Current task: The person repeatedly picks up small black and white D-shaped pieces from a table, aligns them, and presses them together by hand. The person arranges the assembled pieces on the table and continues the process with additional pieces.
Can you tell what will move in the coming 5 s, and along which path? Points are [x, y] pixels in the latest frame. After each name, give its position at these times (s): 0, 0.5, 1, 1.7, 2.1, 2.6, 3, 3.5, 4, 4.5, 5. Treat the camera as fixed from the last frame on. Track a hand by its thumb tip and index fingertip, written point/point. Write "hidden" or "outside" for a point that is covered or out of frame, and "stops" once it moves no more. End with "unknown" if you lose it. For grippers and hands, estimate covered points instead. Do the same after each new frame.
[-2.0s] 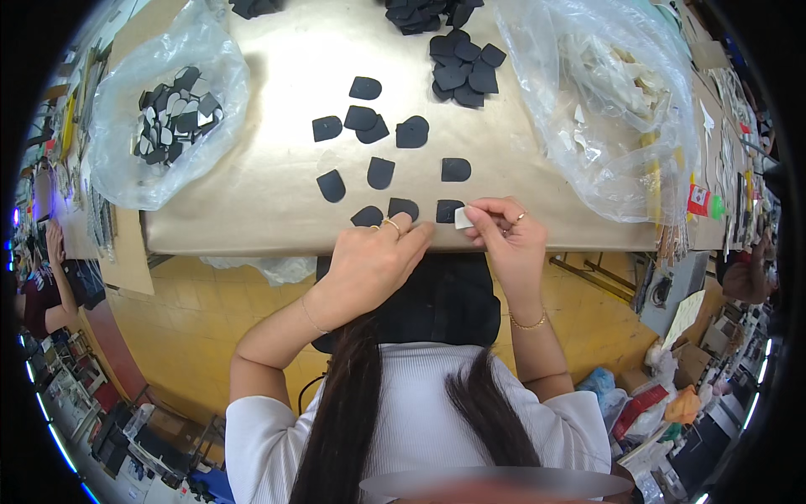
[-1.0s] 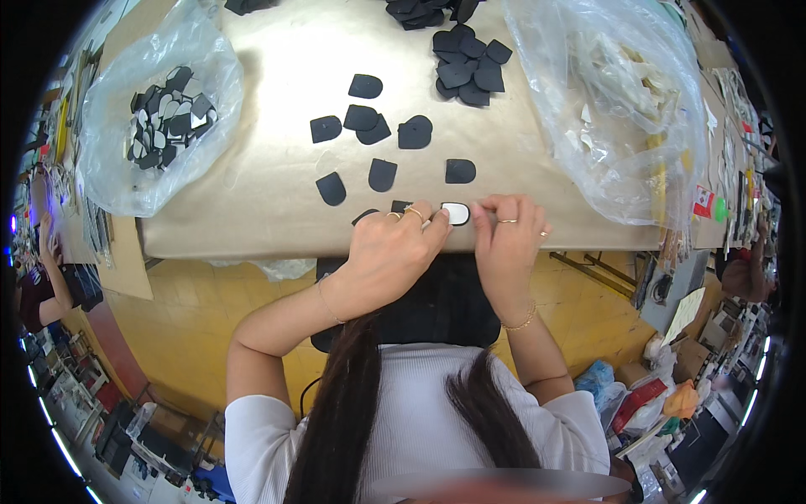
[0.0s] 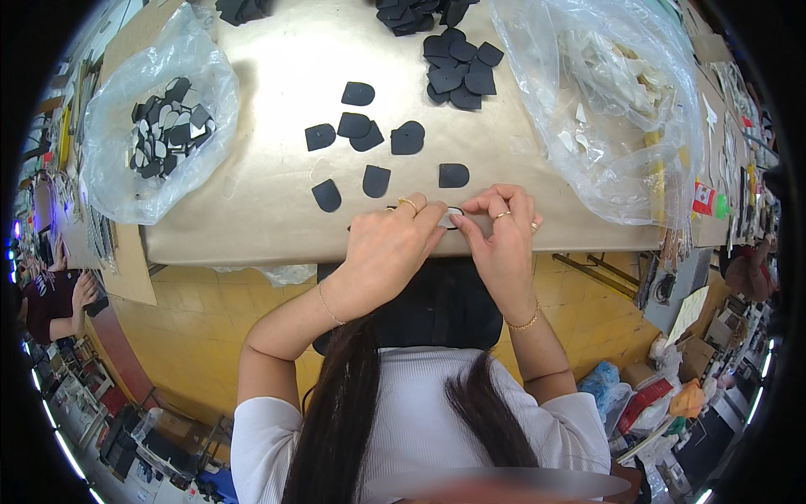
white D-shaped piece: hidden hidden [466, 236] [452, 178] stops
left hand: [439, 233]/[440, 211] [439, 232]/[436, 219] [436, 232]/[437, 213] [436, 218]/[438, 196] [439, 215]/[442, 189] [435, 208]/[440, 189] [440, 229]/[437, 211] stops
right hand: [457, 219]/[467, 208] [456, 220]/[462, 209] [471, 237]/[475, 228] [452, 170]/[456, 170] [450, 171]/[456, 172] [458, 159]/[465, 146] [459, 222]/[464, 210] stops

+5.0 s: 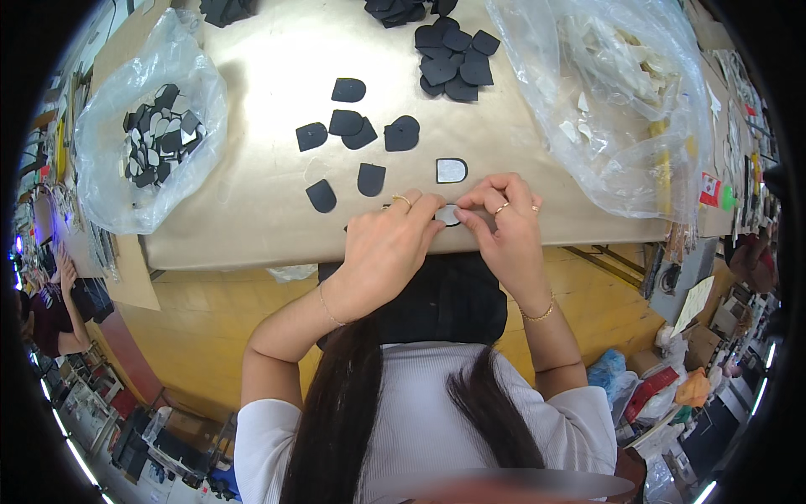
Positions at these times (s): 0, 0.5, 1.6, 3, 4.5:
white D-shaped piece: hidden hidden [478, 221] [347, 235] [354, 233]
left hand: [437, 227]/[436, 207] [438, 226]/[434, 207] [438, 234]/[437, 215] [368, 266]/[364, 241] [373, 247]/[371, 221]
right hand: [461, 212]/[466, 203] [459, 214]/[464, 206] [480, 220]/[490, 214] [373, 216]/[364, 197] [420, 230]/[399, 214]

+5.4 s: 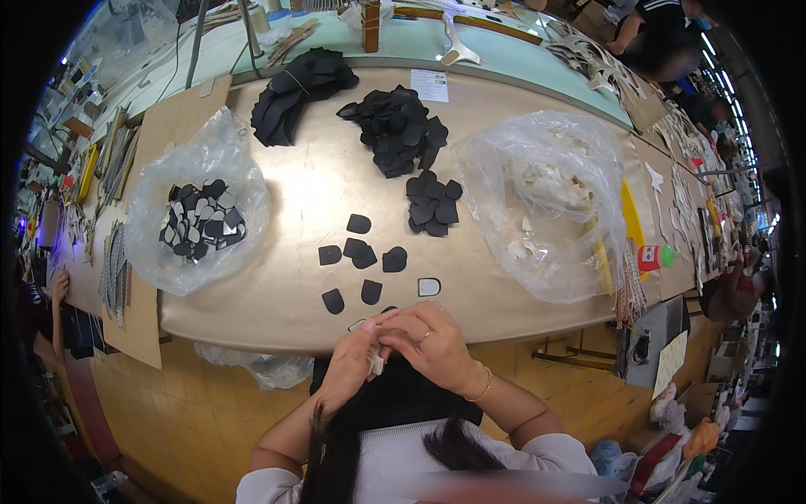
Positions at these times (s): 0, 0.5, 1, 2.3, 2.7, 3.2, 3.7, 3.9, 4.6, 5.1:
white D-shaped piece: hidden hidden hidden [405, 332] [398, 320] [386, 319] stops
stack of white D-shaped pieces: [375, 359] [379, 360] [379, 361] [367, 350] [346, 350] [360, 352] [374, 354] [380, 354] stops
left hand: [370, 319]/[397, 315] [372, 322]/[395, 310] [382, 327]/[395, 322] [351, 321]/[376, 323] [362, 340]/[365, 338] [381, 356]/[387, 331] [384, 354]/[392, 330] [387, 348]/[392, 321] [400, 358]/[389, 300] [402, 361]/[393, 301]
right hand: [386, 337]/[387, 323] [389, 338]/[395, 329] [389, 343]/[391, 324] [409, 341]/[410, 334] [406, 311]/[405, 303] [394, 313]/[396, 302] [401, 308]/[402, 292] [408, 298]/[411, 281] [391, 355]/[392, 343] [394, 359]/[394, 350]

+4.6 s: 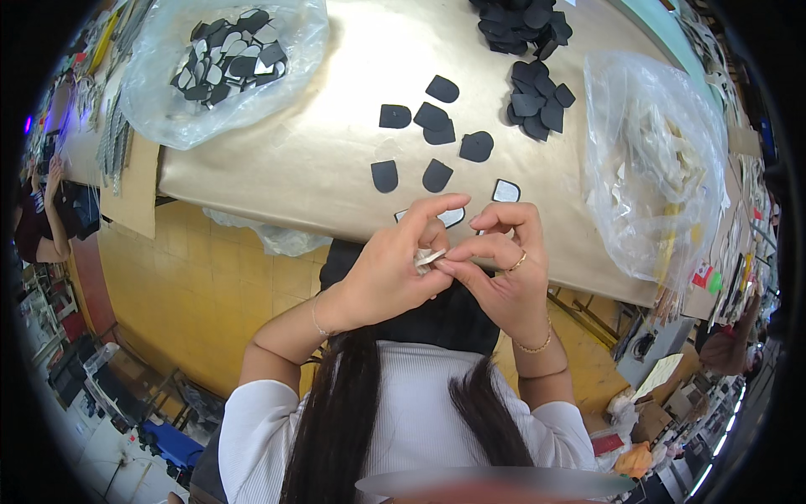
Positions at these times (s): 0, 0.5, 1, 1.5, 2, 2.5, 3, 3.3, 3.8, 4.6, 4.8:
white D-shaped piece: hidden hidden hidden hidden [465, 191] [466, 193] [453, 173] [443, 165] [474, 175] [445, 178] [444, 176]
stack of white D-shaped pieces: [428, 257] [431, 265] [444, 240] [446, 250] [408, 236] [378, 217] [398, 204] [419, 222] [409, 222] [428, 237] [434, 236]
left hand: [449, 270]/[460, 195] [451, 275]/[469, 199] [436, 252]/[448, 234] [435, 240]/[435, 263] [407, 238]/[402, 245] [388, 215]/[374, 217] [410, 202]/[386, 200] [428, 222]/[408, 217] [418, 226]/[395, 226] [424, 246]/[411, 239] [430, 245]/[417, 239]
right hand: [441, 265]/[451, 252] [443, 270]/[450, 261] [458, 249]/[465, 242] [458, 259]/[457, 259] [471, 190]/[470, 177] [467, 197]/[469, 192] [455, 181]/[466, 176] [441, 165]/[451, 159] [481, 172]/[479, 161] [448, 165]/[454, 163] [447, 165]/[454, 166]

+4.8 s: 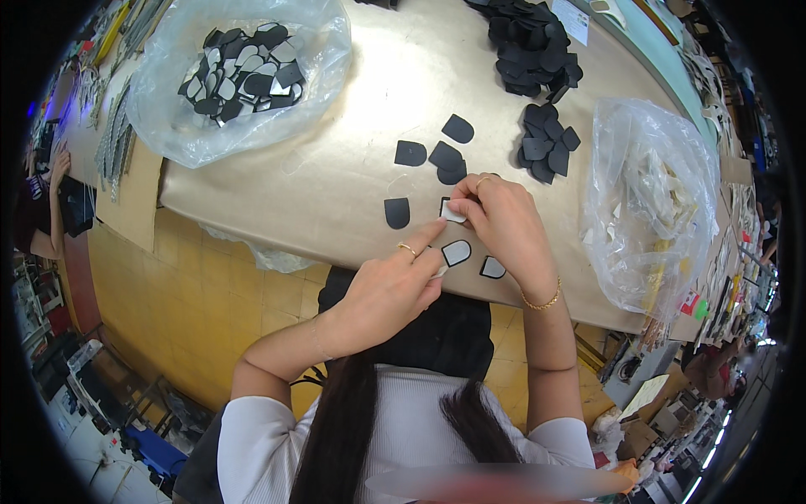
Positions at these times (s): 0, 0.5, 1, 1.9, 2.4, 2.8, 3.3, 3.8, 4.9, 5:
white D-shaped piece: hidden hidden hidden [453, 222] [433, 232] [406, 222] [401, 220] stops
stack of white D-shaped pieces: [440, 271] hidden hidden [420, 254] [406, 281] [406, 284] hidden hidden [400, 240] [407, 237]
left hand: [434, 279]/[423, 273] [433, 273]/[429, 264] [439, 266]/[430, 257] [415, 260]/[399, 258] [399, 290]/[382, 291] [402, 295]/[391, 284] [401, 293]/[382, 293] [398, 293]/[381, 292] [396, 248]/[391, 244] [401, 245]/[399, 235]
right hand: [455, 202]/[461, 203] [458, 198]/[469, 192] [460, 219]/[468, 203] [461, 237]/[465, 228] [447, 225]/[452, 216] [420, 221]/[426, 212] [414, 218]/[421, 216] [412, 220]/[420, 217] [430, 225]/[446, 199] [430, 248]/[440, 222]

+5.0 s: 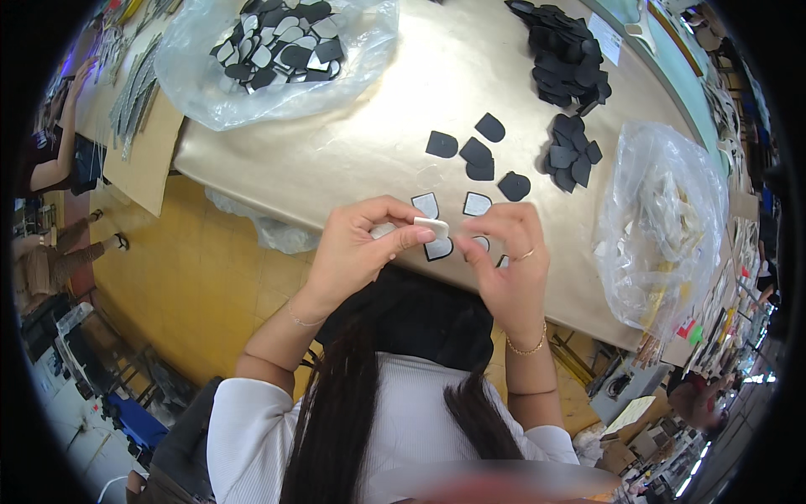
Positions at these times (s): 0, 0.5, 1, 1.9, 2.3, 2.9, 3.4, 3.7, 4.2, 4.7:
white D-shaped piece: hidden hidden [458, 275] [441, 149] stops
stack of white D-shaped pieces: [429, 227] [451, 244] [441, 239] [440, 210] [441, 208] [435, 194] [440, 180] [464, 232] [483, 258] [487, 264]
left hand: [423, 234]/[422, 224] [451, 257]/[457, 238] [432, 231]/[439, 233] [430, 220]/[429, 211] [434, 219]/[429, 208] [429, 202]/[423, 197] [435, 182]/[444, 173] [457, 226]/[475, 221] [466, 262]/[484, 247] [463, 279]/[481, 258]
right hand: [452, 240]/[467, 215] [462, 254]/[467, 239] [468, 269]/[472, 262] [447, 145]/[456, 142] [448, 149]/[455, 144] [453, 154]/[476, 125] [462, 193]/[471, 164] [474, 238]/[475, 214] [487, 269]/[490, 263] [488, 271]/[492, 274]

